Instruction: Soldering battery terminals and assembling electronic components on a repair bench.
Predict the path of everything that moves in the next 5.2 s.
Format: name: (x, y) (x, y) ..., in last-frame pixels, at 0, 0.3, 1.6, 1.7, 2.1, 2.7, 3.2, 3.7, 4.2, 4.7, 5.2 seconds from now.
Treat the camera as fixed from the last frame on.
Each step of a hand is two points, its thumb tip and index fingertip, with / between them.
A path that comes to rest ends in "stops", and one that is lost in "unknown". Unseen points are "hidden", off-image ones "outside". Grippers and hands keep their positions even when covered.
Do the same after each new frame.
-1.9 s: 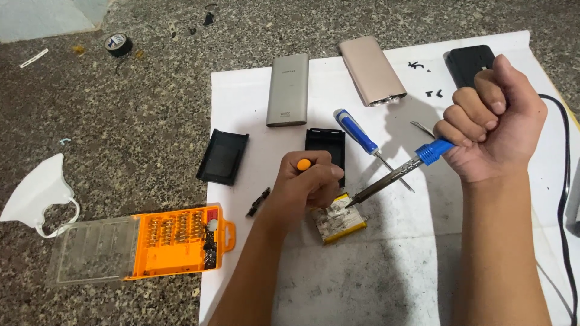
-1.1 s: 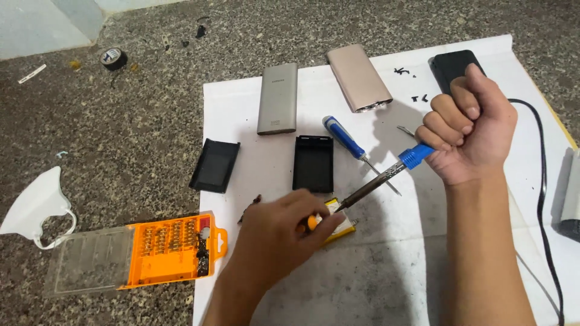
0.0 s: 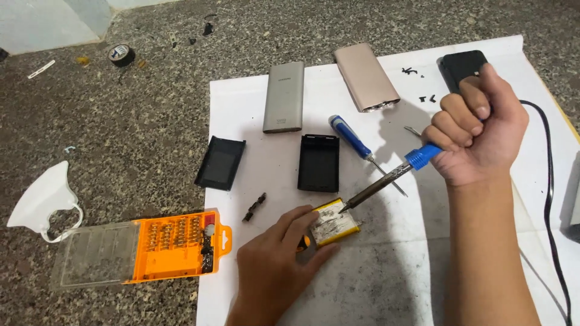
blue soldering iron: (419, 158) (430, 155) (404, 160) stops
silver pouch battery with yellow edges: (333, 223) (323, 231) (323, 220) stops
orange and black screwdriver: (304, 242) (290, 248) (295, 228) (295, 229) (287, 231) (280, 201) (280, 201) (291, 204) stops
left hand: (335, 243)/(315, 216) (311, 235)/(306, 231) (333, 236)/(303, 212) (330, 234)/(302, 210) (330, 229)/(299, 226) (268, 156)/(274, 190) (267, 165)/(287, 199) (285, 172)/(305, 205) (291, 172)/(302, 207) (294, 173)/(300, 207) (295, 170)/(297, 207)
right hand: (484, 69)/(485, 117) (508, 69)/(495, 116) (470, 73)/(467, 119) (468, 74)/(468, 120) (465, 72)/(465, 120) stops

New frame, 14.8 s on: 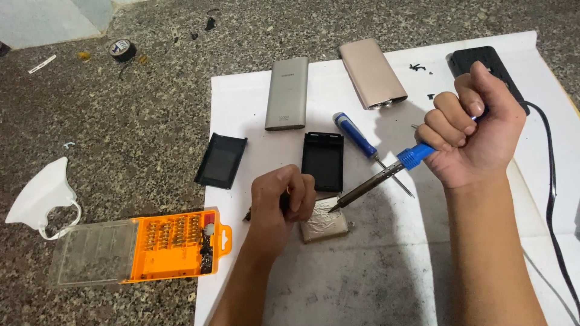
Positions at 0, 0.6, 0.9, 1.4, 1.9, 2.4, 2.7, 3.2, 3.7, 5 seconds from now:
blue soldering iron: (411, 158) (410, 158) (410, 158) (392, 162) (395, 162) (408, 160) (386, 163) (409, 157) (409, 157) (394, 161)
right hand: (474, 69)/(479, 115) (472, 69)/(479, 115) (473, 67)/(477, 114) (470, 63)/(455, 120) (468, 63)/(460, 117) (482, 63)/(473, 114) (451, 69)/(446, 120) (477, 64)/(473, 111) (482, 64)/(473, 112) (461, 67)/(455, 116)

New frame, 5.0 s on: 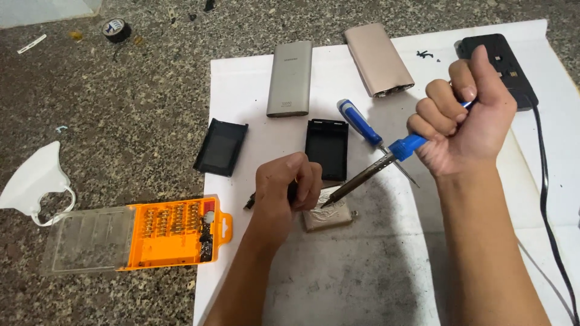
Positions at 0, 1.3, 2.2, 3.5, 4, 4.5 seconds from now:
blue soldering iron: (402, 149) (416, 146) (418, 147) (467, 178) (474, 205) (474, 205)
orange and black screwdriver: (293, 192) (292, 192) hidden (276, 186) (281, 226) (286, 264)
left hand: (300, 158)/(300, 197) (299, 158)/(305, 196) (300, 158)/(300, 199) (275, 152)/(280, 185) (256, 262)/(275, 272) (304, 256)/(307, 241)
right hand: (479, 49)/(470, 101) (490, 51)/(485, 104) (487, 56)/(488, 105) (534, 201)/(494, 218) (481, 258)/(482, 244) (429, 273)/(419, 267)

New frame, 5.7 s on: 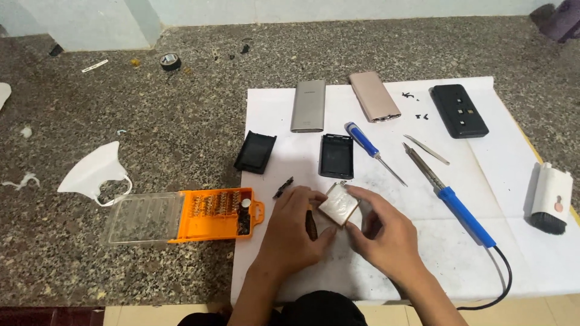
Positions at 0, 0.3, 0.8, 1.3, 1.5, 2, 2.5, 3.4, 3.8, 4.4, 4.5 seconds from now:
silver pouch battery with yellow edges: (339, 205) (345, 210) (356, 202) (371, 196) (375, 194) (397, 185) (374, 184) (355, 200) (350, 199) (345, 204) (345, 205)
orange and black screwdriver: (311, 223) (311, 228) (305, 220) (300, 159) (297, 157) (291, 153) stops
black plastic battery housing tray: (337, 156) (337, 156) (337, 156) (337, 156) (337, 156) (337, 183) (342, 202) (335, 205) (330, 206) stops
left hand: (332, 229)/(324, 201) (332, 233)/(327, 213) (314, 218)/(318, 208) (306, 157)/(310, 155) (312, 146)/(321, 135) (344, 212)/(349, 191) (360, 228)/(326, 175) (362, 226)/(326, 181) (349, 220)/(325, 181) (344, 227)/(325, 182) (346, 229)/(328, 182)
right hand: (350, 228)/(346, 191) (338, 235)/(342, 195) (362, 209)/(354, 192) (393, 191)/(378, 190) (390, 190)/(383, 185) (410, 187)/(407, 186) (378, 198)/(382, 190) (361, 213)/(357, 208) (351, 220)/(354, 200) (352, 216)/(357, 192) (353, 216)/(358, 194)

